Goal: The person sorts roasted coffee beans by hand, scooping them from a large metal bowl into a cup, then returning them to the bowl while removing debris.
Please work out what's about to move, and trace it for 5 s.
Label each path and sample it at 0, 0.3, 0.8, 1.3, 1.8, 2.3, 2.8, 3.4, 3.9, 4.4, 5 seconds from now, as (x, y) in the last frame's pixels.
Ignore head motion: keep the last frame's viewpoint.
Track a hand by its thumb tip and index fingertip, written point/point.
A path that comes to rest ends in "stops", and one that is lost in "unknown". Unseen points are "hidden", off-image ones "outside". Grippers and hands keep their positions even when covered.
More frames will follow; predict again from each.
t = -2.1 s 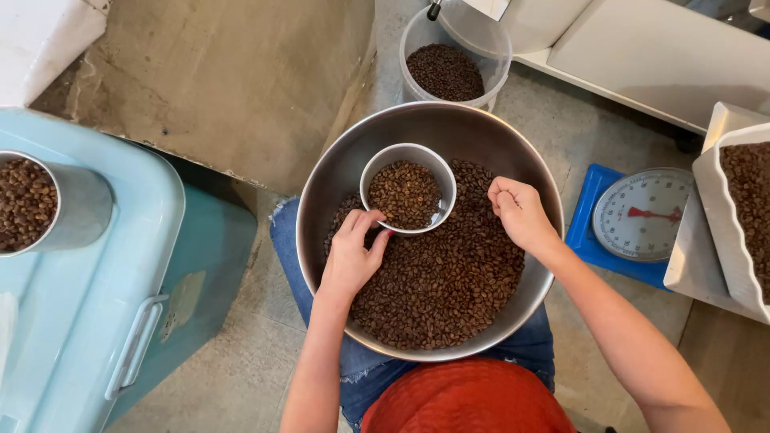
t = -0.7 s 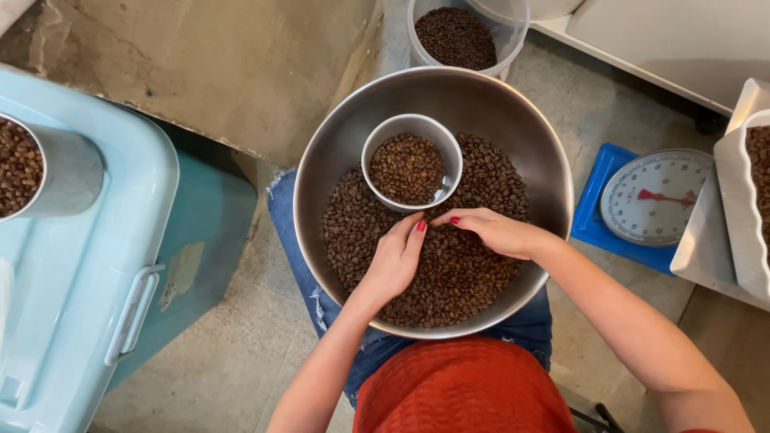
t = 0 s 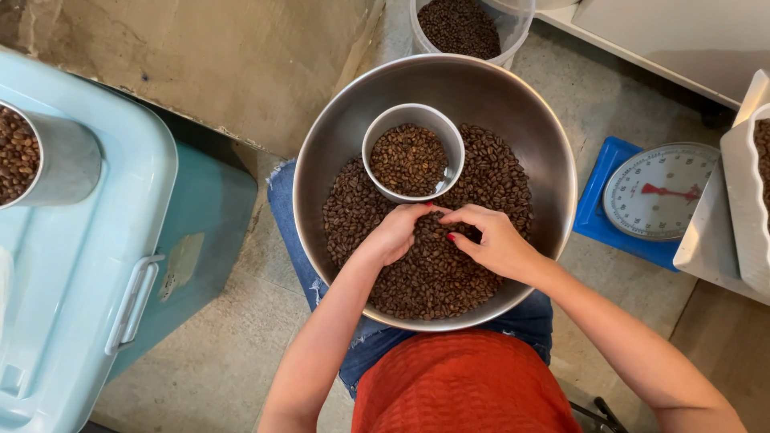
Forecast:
single roasted coffee bean: hidden hidden hidden hidden hidden hidden hidden (495, 229) (473, 227) stops
left hand: (427, 209)/(450, 213) (427, 208)/(447, 212) (430, 208)/(449, 211) (445, 198)/(434, 198) (438, 200)/(430, 200) (429, 204)/(427, 204) (430, 209)/(450, 214) (426, 211)/(443, 212) (427, 211)/(447, 216) (426, 213)/(447, 215) (430, 208)/(443, 212)
right hand: (454, 232)/(441, 221) (444, 235)/(439, 227) (457, 216)/(453, 218) (436, 237)/(430, 236) (434, 235)/(431, 236) (429, 240)/(426, 242) (465, 164)/(444, 151) (498, 225)/(462, 191) (486, 226)/(464, 210) (484, 226)/(460, 208) (480, 226)/(460, 212)

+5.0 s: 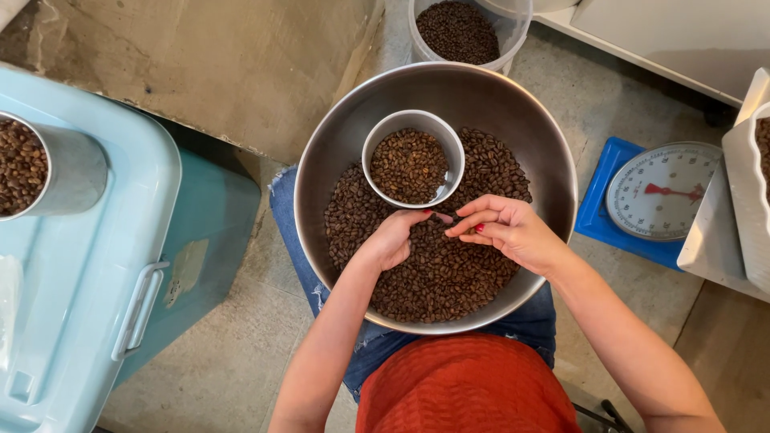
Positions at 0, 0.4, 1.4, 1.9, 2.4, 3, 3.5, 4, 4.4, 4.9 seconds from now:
left hand: (429, 210)/(441, 214) (430, 209)/(435, 210) (426, 207)/(447, 212) (427, 205)/(442, 207) (422, 210)/(444, 211) (449, 201)/(440, 201) (430, 213)/(425, 211) (428, 208)/(420, 215) (424, 227)/(445, 227) (382, 250)/(391, 227)
right hand: (478, 227)/(458, 213) (481, 224)/(461, 209) (465, 150)/(436, 113) (477, 209)/(466, 202) (451, 231)/(446, 231) (440, 232)/(424, 233) (432, 238)/(427, 241) (428, 244)/(422, 241) (452, 235)/(443, 234) (432, 176)/(418, 168)

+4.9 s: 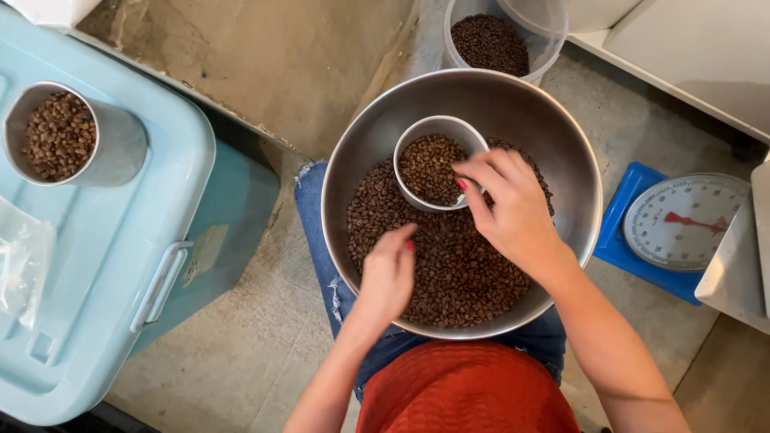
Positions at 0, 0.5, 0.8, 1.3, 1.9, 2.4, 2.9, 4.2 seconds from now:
left hand: (405, 247)/(415, 225) (403, 213)/(396, 213) (417, 206)/(410, 211) (428, 203)/(417, 208) (410, 212)/(424, 222) (420, 201)/(411, 212) (421, 201)/(414, 212) (408, 211)/(421, 221)
right hand: (464, 178)/(451, 169) (488, 256)/(472, 244) (486, 239)/(473, 226) (452, 242)/(446, 235) (443, 237)/(440, 238) (414, 246)/(405, 238) (413, 246)/(410, 244) (460, 230)/(459, 235)

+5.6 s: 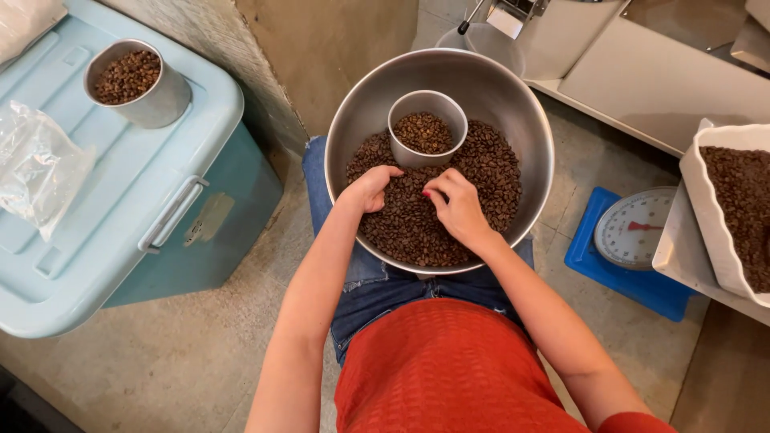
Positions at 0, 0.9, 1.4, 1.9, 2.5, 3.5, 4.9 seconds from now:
left hand: (417, 164)/(396, 171) (399, 176)/(410, 186) (401, 175)/(414, 182) (408, 170)/(411, 183) (408, 175)/(420, 184) (407, 163)/(406, 176) (402, 182)/(417, 189)
right hand: (428, 190)/(424, 189) (447, 213)/(435, 196) (444, 195)/(435, 187) (446, 193)/(434, 183) (427, 218)/(424, 210) (456, 202)/(452, 198) (450, 194)/(438, 197)

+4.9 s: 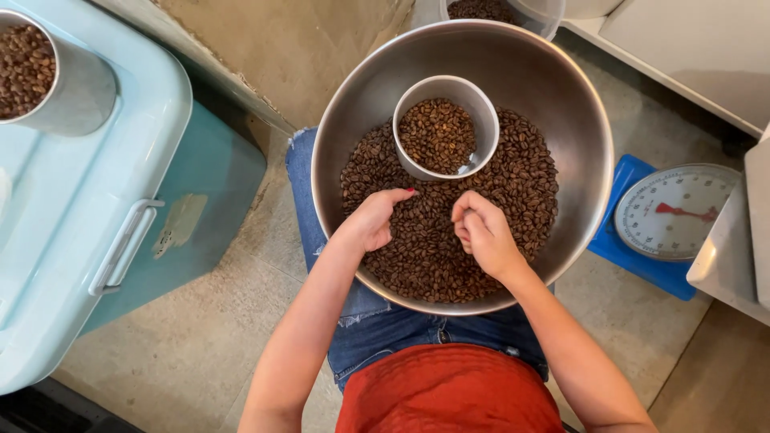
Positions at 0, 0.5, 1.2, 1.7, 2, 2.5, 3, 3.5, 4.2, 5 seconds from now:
left hand: (405, 195)/(422, 199) (406, 198)/(422, 204) (411, 191)/(439, 201) (434, 189)/(421, 203) (429, 197)/(435, 212) (434, 196)/(432, 213) (432, 196)/(434, 214) stops
right hand: (466, 216)/(453, 220) (427, 222)/(420, 218) (462, 113)/(449, 89) (483, 218)/(477, 202) (480, 218)/(463, 207) (472, 248)/(462, 232) (471, 245)/(463, 239) (497, 225)/(482, 226) (466, 236)/(459, 228) (437, 249)/(434, 248)

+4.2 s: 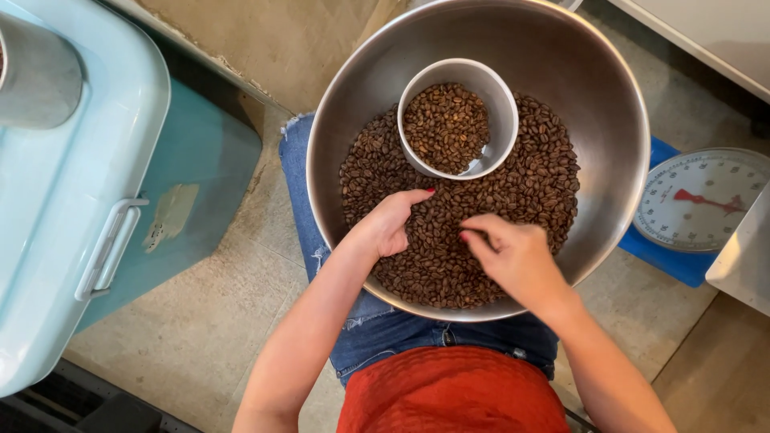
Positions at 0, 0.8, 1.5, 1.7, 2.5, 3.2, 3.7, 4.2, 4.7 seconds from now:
right hand: (472, 232)/(464, 224) (441, 246)/(438, 244) (466, 206)/(457, 202) (461, 206)/(453, 199) (504, 215)/(490, 230) (496, 222)/(480, 220) (464, 236)/(453, 228) (477, 218)/(470, 222) (461, 139)/(450, 103)

